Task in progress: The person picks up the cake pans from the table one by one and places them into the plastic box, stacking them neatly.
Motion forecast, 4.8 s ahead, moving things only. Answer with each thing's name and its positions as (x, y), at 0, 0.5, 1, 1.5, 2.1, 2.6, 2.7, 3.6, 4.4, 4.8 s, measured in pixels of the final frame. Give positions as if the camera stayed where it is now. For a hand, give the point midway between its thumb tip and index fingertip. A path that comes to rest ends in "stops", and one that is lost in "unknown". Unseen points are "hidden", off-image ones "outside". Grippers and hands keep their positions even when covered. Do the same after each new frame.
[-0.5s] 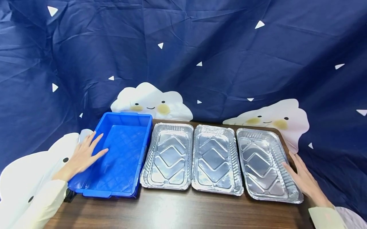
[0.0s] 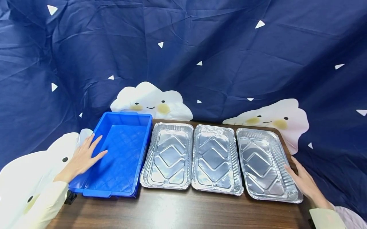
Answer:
aluminum foil cake pan: (267, 165) (267, 165) (266, 165) (267, 165) (267, 164) (272, 158) (269, 157) (231, 143) (177, 134) (154, 136)
right hand: (294, 160) (293, 166) (293, 168) (294, 168) (295, 167) (301, 162) (301, 160) (259, 144) (207, 134) (183, 134)

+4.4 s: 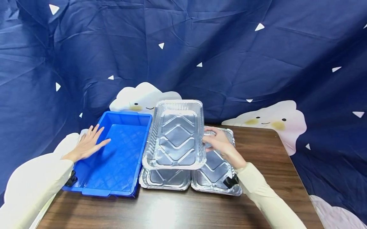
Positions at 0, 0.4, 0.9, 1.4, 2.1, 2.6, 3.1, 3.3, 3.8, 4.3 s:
aluminum foil cake pan: (177, 134) (153, 136) (131, 143) (116, 148) (113, 151) (115, 154) stops
right hand: (206, 135) (183, 134) (157, 138) (140, 145) (134, 151) (136, 149) (166, 141) (184, 140) (219, 139) (241, 146)

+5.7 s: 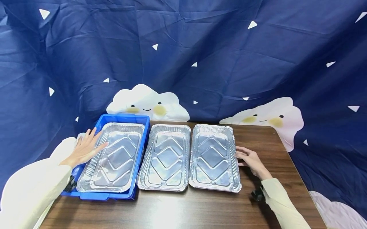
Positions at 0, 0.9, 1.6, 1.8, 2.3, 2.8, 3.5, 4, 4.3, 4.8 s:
aluminum foil cake pan: (214, 157) (215, 148) (184, 140) (172, 138) (147, 141) (125, 149) (113, 150) (110, 154) (111, 155) (113, 157)
right hand: (239, 150) (242, 139) (211, 128) (200, 125) (174, 126) (154, 130) (141, 137) (137, 142) (137, 146) (150, 140)

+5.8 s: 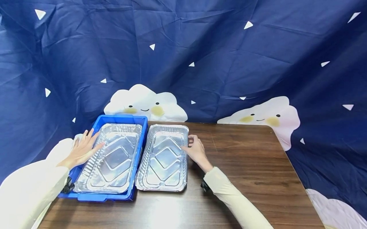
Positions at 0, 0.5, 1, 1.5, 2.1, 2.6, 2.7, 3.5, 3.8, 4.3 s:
aluminum foil cake pan: (163, 157) (163, 157) (164, 157) (166, 155) (167, 145) (154, 139) (151, 138) (127, 144) (120, 149) (111, 152)
right hand: (189, 142) (191, 148) (189, 149) (192, 147) (194, 136) (183, 128) (179, 127) (154, 129) (147, 133) (139, 137)

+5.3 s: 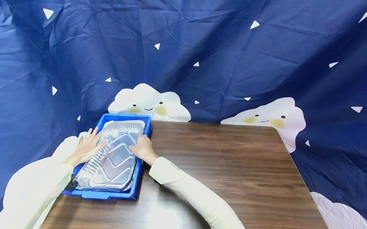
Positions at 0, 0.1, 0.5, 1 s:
right hand: (139, 140) (141, 138) (152, 134) (171, 132)

